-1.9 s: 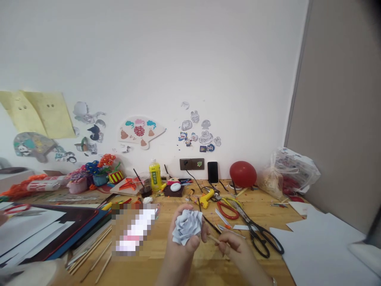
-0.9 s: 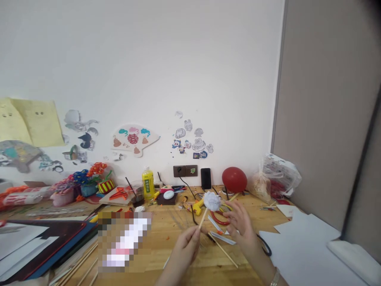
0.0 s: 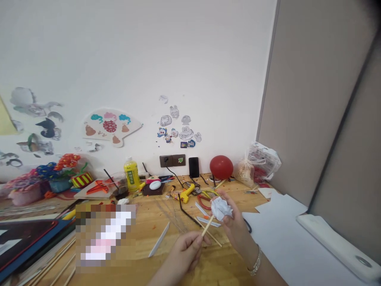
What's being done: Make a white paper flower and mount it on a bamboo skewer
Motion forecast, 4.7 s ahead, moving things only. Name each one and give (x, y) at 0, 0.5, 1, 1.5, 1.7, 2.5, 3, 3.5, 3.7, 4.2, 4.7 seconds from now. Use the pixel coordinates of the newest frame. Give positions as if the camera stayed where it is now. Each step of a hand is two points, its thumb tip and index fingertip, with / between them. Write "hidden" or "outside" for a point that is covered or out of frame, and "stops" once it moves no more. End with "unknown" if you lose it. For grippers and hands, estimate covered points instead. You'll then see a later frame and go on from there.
white paper flower on a bamboo skewer: (220, 209) (221, 209) (203, 196) (218, 206) (218, 207) (167, 189) (166, 186) (155, 188) (170, 184) (210, 205) (210, 206)
left hand: (205, 234)/(208, 248) (204, 234)/(208, 247) (192, 224)/(196, 231) (203, 232)/(203, 243) (203, 234)/(204, 247) (174, 216)/(177, 218) (156, 209)/(155, 209) (163, 212)/(159, 209) (174, 215)/(172, 210) (189, 231)/(194, 227) (192, 232)/(196, 231)

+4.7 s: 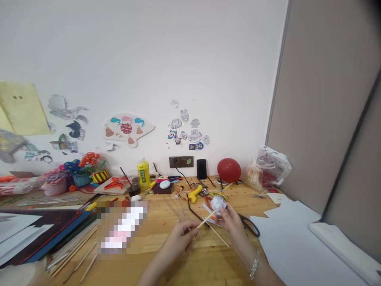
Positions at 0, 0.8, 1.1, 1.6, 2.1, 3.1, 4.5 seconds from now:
white paper flower on a bamboo skewer: (218, 206) (220, 208) (220, 209) (217, 211) (215, 222) (216, 234) (162, 200)
left hand: (201, 229)/(205, 229) (200, 230)/(205, 230) (201, 229)/(205, 229) (201, 229)/(203, 231) (200, 227)/(202, 238) (204, 239)/(204, 248) (163, 200)/(156, 191)
right hand: (221, 208)/(218, 200) (225, 206)/(217, 201) (224, 206)/(216, 203) (223, 211)/(218, 201) (227, 252)/(213, 204) (229, 267)/(211, 215) (197, 238)/(191, 243)

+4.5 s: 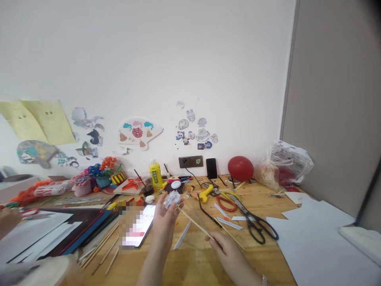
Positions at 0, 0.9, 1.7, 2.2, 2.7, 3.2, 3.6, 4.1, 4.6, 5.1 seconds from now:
white paper flower on a bamboo skewer: (173, 200) (175, 203) (180, 194) (168, 175) (225, 201) (230, 205) (233, 205) (213, 196) (191, 178) (199, 182)
left hand: (173, 200)/(167, 191) (177, 202)/(174, 195) (202, 214)/(207, 216) (174, 202)/(178, 203) (205, 219)/(209, 224) (209, 223)/(213, 231) (209, 225)/(210, 241) (201, 216)/(203, 222) (190, 208)/(194, 211) (196, 210)/(198, 215)
right hand: (209, 238)/(203, 243) (214, 234)/(209, 240) (218, 234)/(208, 221) (214, 238)/(209, 226) (230, 211)/(231, 197) (233, 209)/(234, 197) (234, 210)/(235, 196) (231, 216)/(232, 195) (226, 217)/(225, 204) (224, 217)/(224, 209)

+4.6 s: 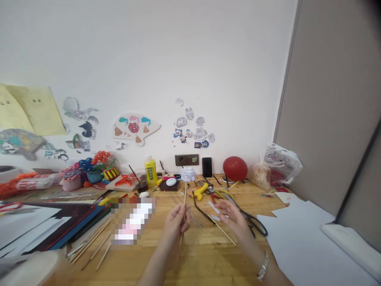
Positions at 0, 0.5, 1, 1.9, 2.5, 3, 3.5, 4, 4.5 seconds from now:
white paper flower on a bamboo skewer: (188, 176) (196, 180) (205, 197) (217, 213) (229, 222) (229, 223) (229, 221) (226, 223) (224, 225)
left hand: (186, 204)/(189, 208) (192, 207)/(193, 212) (195, 212)/(192, 213) (201, 218)/(194, 222) (214, 230)/(205, 233) (214, 231)/(205, 234) (212, 229)/(204, 232) stops
right hand: (221, 213)/(220, 202) (218, 214)/(219, 207) (215, 220)/(215, 212) (213, 228)/(212, 209) (218, 234)/(218, 204) (218, 234)/(220, 209) (218, 236)/(219, 205) (216, 234)/(221, 212) (216, 232)/(219, 214)

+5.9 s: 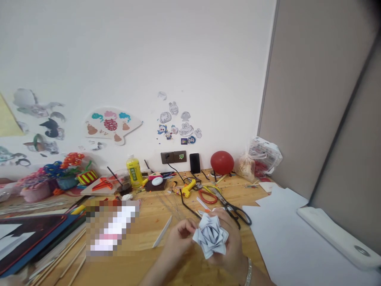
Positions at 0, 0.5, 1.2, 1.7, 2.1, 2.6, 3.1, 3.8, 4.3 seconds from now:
white paper flower on a bamboo skewer: (210, 235) (212, 232) (157, 191) (198, 194) (210, 204) (210, 203) (172, 186) (157, 200) (178, 204)
left hand: (203, 234)/(191, 237) (201, 233)/(192, 236) (156, 203)/(153, 205) (178, 214)/(181, 217) (187, 220)/(189, 226) (186, 220)/(185, 233) (169, 207)/(170, 207) (177, 211)/(179, 212) unknown
right hand: (204, 255)/(201, 229) (203, 244)/(202, 229) (197, 223)/(199, 203) (201, 213)/(204, 199) (206, 207)/(209, 195) (206, 208)/(208, 195) (202, 218)/(206, 194) (195, 225)/(189, 219) (183, 200)/(180, 203)

